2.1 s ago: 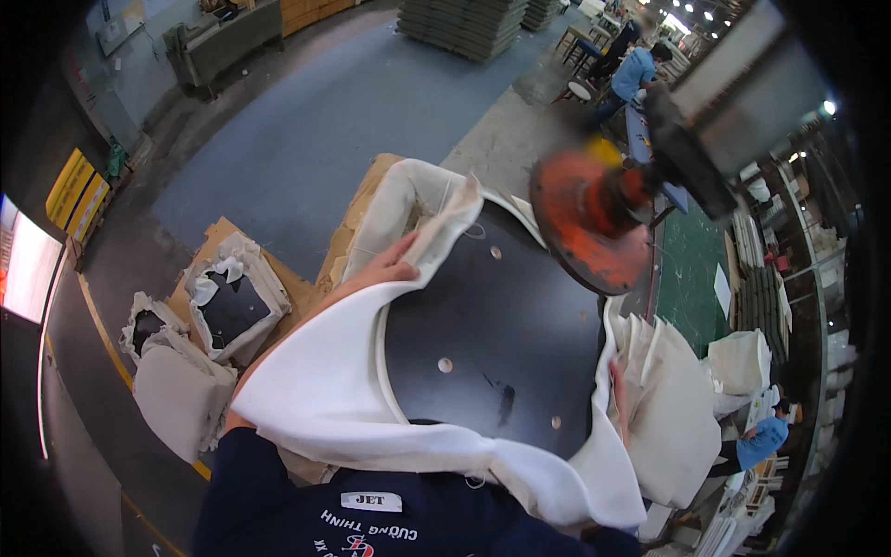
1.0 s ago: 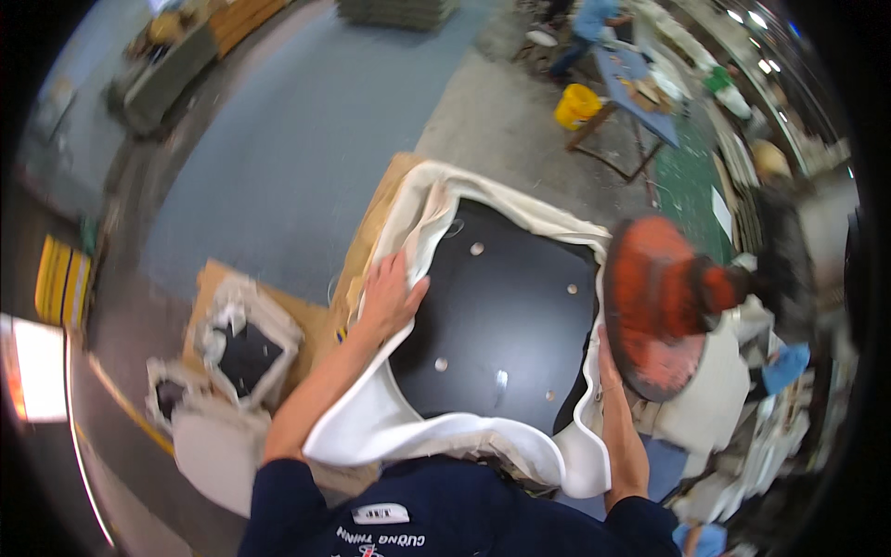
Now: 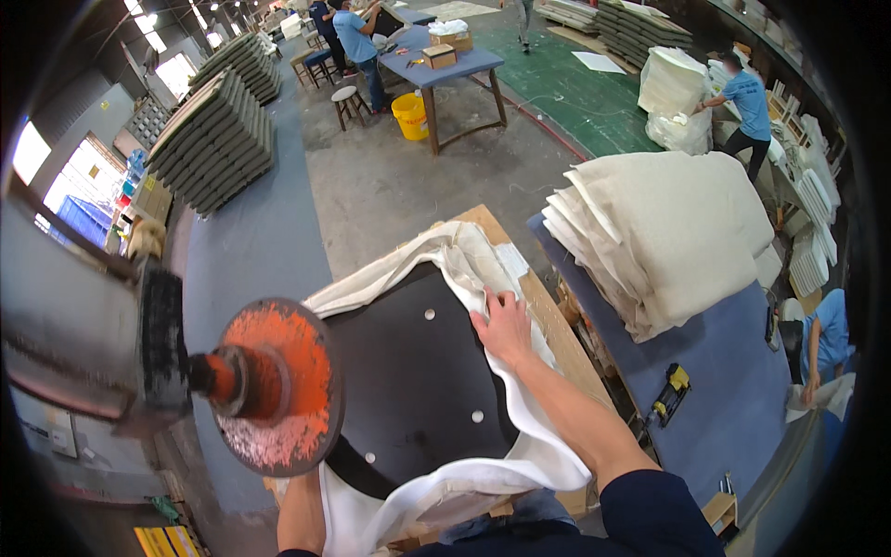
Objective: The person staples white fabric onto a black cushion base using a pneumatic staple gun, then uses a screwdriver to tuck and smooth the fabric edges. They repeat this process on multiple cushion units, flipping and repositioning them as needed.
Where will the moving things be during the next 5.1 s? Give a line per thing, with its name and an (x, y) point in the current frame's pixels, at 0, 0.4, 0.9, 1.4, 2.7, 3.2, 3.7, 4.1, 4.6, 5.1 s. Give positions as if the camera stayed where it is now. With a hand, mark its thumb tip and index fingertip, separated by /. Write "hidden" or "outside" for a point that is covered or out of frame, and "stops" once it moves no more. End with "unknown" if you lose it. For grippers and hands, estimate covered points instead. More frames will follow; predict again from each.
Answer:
black cushion base with white fabric cover: (418, 379) (421, 395) (418, 383) (404, 379) (399, 395) (399, 383) (397, 383) (386, 383) (407, 379) (418, 377)
left hand: (303, 388)/(297, 387) (315, 463)/(320, 452) (327, 515)/(333, 501) (318, 481)/(314, 467) (342, 470)/(336, 459) (347, 468)/(347, 461) (350, 469)/(351, 459) (360, 467)/(359, 455) (316, 492)/(309, 499) (420, 436)/(413, 442)
right hand: (473, 314)/(487, 288) (589, 378)/(581, 361) (606, 421)/(594, 417) (516, 401)/(526, 385) (566, 379)/(541, 380) (556, 387)/(547, 382) (542, 391)/(542, 380) (543, 391)/(539, 380) (574, 399)/(575, 386) (444, 435)/(436, 418)

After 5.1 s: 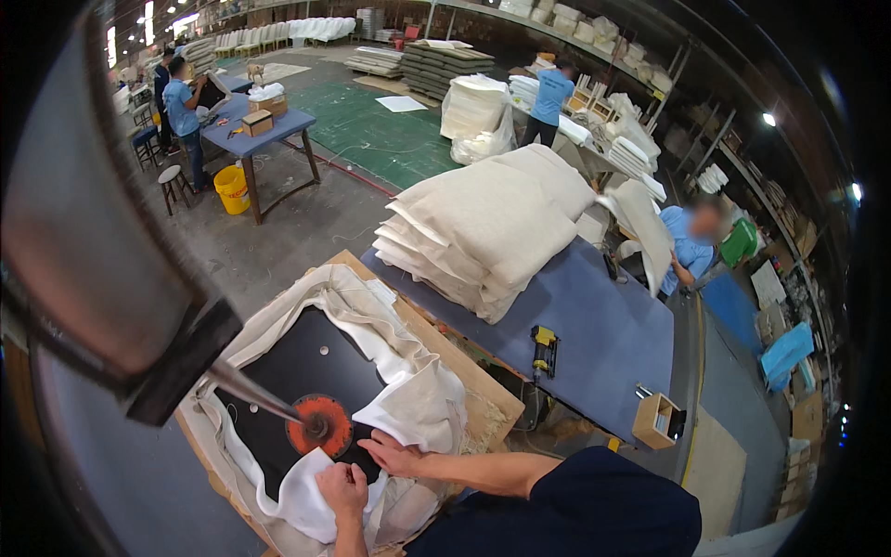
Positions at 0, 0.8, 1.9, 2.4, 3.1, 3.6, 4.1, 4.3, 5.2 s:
black cushion base with white fabric cover: (323, 411) (330, 414) (341, 424) (332, 440) (320, 437) (320, 438) (316, 437) (323, 427) (331, 436)
long yellow-handled screwdriver: hidden hidden (243, 534) (562, 416) (476, 477) (472, 471) (462, 465) (472, 473) (454, 489)
left hand: (353, 462)/(350, 470) (290, 479)/(283, 483) (292, 505)/(314, 494) (385, 526)/(375, 508) (373, 478)/(361, 481) (374, 477)/(364, 480) (380, 485)/(366, 488) (385, 483)/(368, 484) (373, 486)/(360, 485)
right hand: (370, 455)/(356, 442) (376, 516)/(371, 505) (348, 533)/(335, 512) (557, 425)/(539, 414) (514, 501)/(498, 481) (513, 489)/(491, 477) (507, 474)/(482, 468) (505, 486)/(489, 473) (492, 504)/(482, 489)

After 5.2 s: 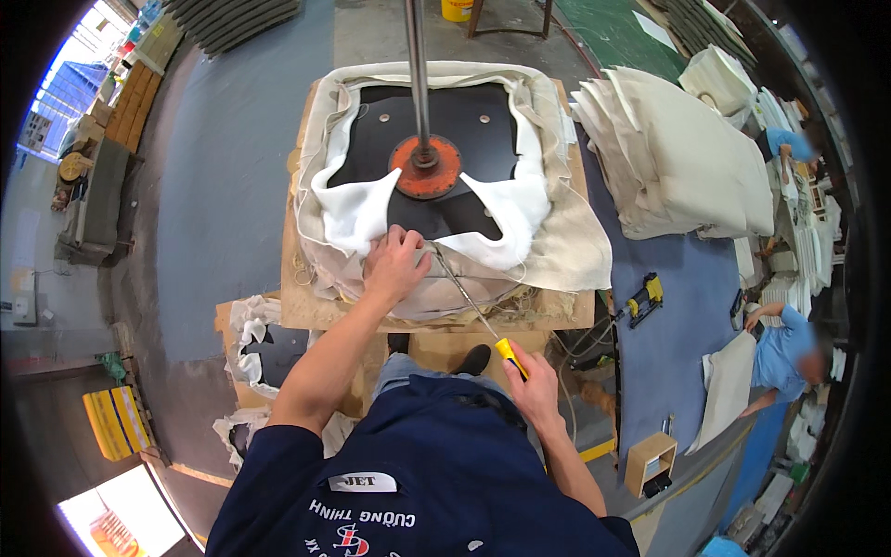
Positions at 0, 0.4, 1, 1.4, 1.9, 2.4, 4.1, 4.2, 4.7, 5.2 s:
long yellow-handled screwdriver: (487, 326) (487, 326) (488, 327) (483, 322) (531, 360) (526, 371) (526, 247) (529, 252) (519, 370) (529, 358)
left hand: (427, 257)/(417, 246) (427, 256)/(417, 246) (432, 255)/(422, 244) (430, 255)/(419, 244) (433, 267)/(427, 239) (447, 259)/(429, 245) (469, 294)/(449, 285) (468, 294)/(452, 273) (469, 279)/(461, 263) (471, 279)/(461, 263)
right hand: (507, 362)/(511, 342) (508, 362)/(510, 346) (513, 354)/(487, 353) (502, 357)/(503, 343) (523, 396)/(528, 398) (509, 394)/(505, 403) (532, 284)/(531, 281) (522, 288)/(517, 286) (530, 417)/(539, 390) (546, 403)/(549, 375)

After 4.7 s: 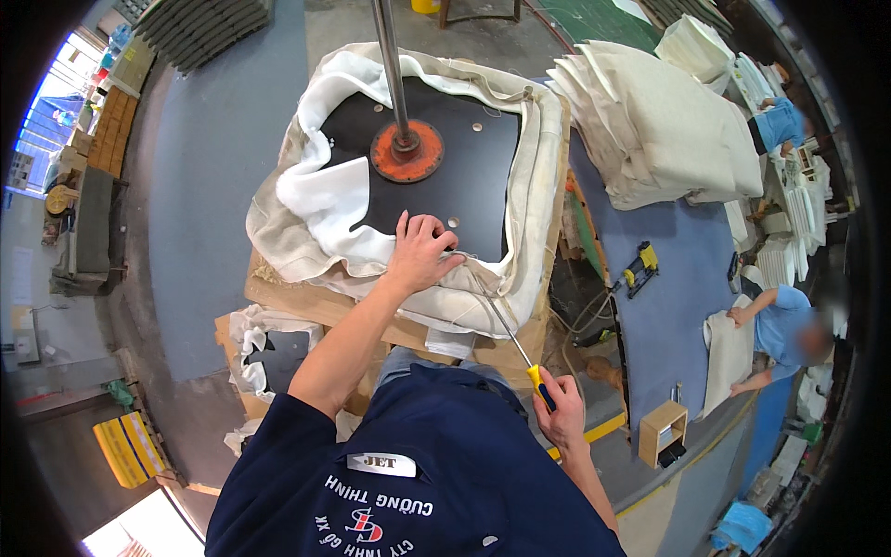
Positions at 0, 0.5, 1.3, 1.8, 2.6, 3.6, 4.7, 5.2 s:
black cushion base with white fabric cover: (415, 181) (413, 184) (427, 178) (438, 169) (427, 162) (436, 159) (421, 183) (420, 180)
long yellow-handled screwdriver: (519, 348) (527, 335) (524, 335) (532, 314) (562, 295) (618, 278) (469, 231) (465, 226)
left hand: (460, 262)/(450, 247) (462, 261)/(451, 247) (469, 251)/(462, 241) (475, 237)/(465, 230) (484, 228)/(479, 223) (494, 233)/(483, 220) (492, 255)/(483, 251) (490, 248)/(485, 239)
right hand: (535, 395)/(541, 367) (549, 379)/(549, 350) (541, 368)/(541, 349) (560, 342)/(545, 331) (590, 321)/(587, 301) (606, 292)/(607, 291) (503, 260)/(503, 245) (504, 254)/(502, 240)

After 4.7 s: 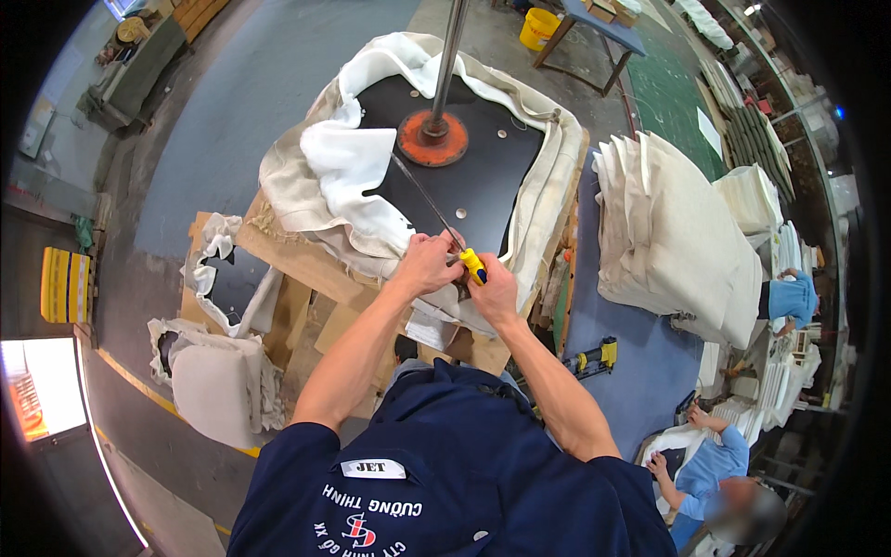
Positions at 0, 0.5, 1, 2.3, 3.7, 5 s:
long yellow-handled screwdriver: (451, 233) (450, 226) (447, 230) (561, 313) (516, 285) (504, 300)
left hand: (460, 265)/(455, 258) (462, 257)/(462, 249) (458, 257)/(459, 252) (465, 239)/(447, 201) (433, 240)/(429, 202) (433, 235)/(431, 199)
right hand: (468, 275)/(475, 260) (472, 269)/(476, 256) (469, 273)/(474, 256) (561, 350)/(570, 326) (543, 319)/(539, 290) (528, 330)/(529, 305)

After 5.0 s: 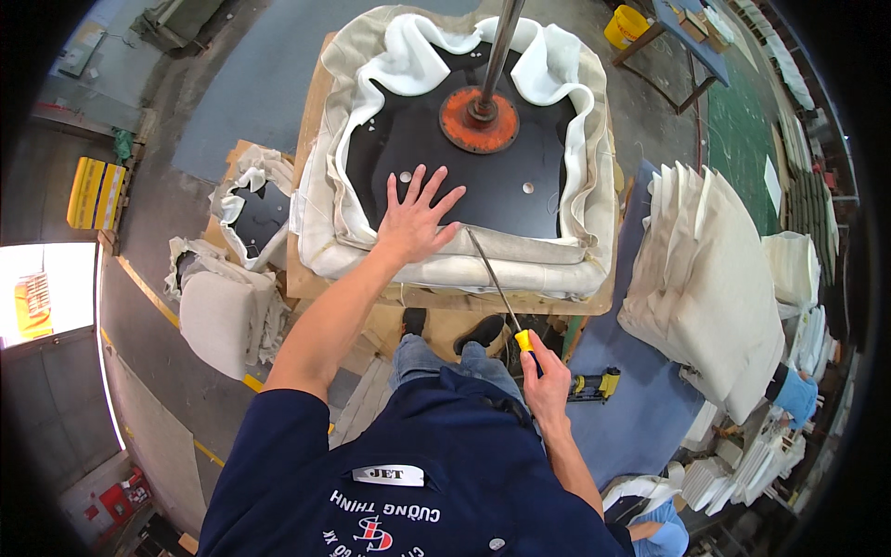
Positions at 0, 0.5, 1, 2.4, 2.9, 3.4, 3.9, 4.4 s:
long yellow-handled screwdriver: (511, 315) (501, 314) (491, 317) (478, 337) (502, 314) (460, 201) (449, 231) (576, 333)
left hand: (455, 226)/(461, 188) (449, 225)/(455, 189) (437, 224)/(447, 187) (456, 245)/(462, 234) (306, 315)/(311, 313) (455, 253)/(461, 225) (449, 271)/(447, 261) (404, 229)/(401, 215)
right hand: (526, 353)/(535, 327) (527, 342)/(510, 349) (501, 352)/(509, 325) (489, 379)/(491, 366) (479, 353)/(495, 333) (473, 250)/(479, 231) (466, 278)/(470, 262) (551, 370)/(571, 345)

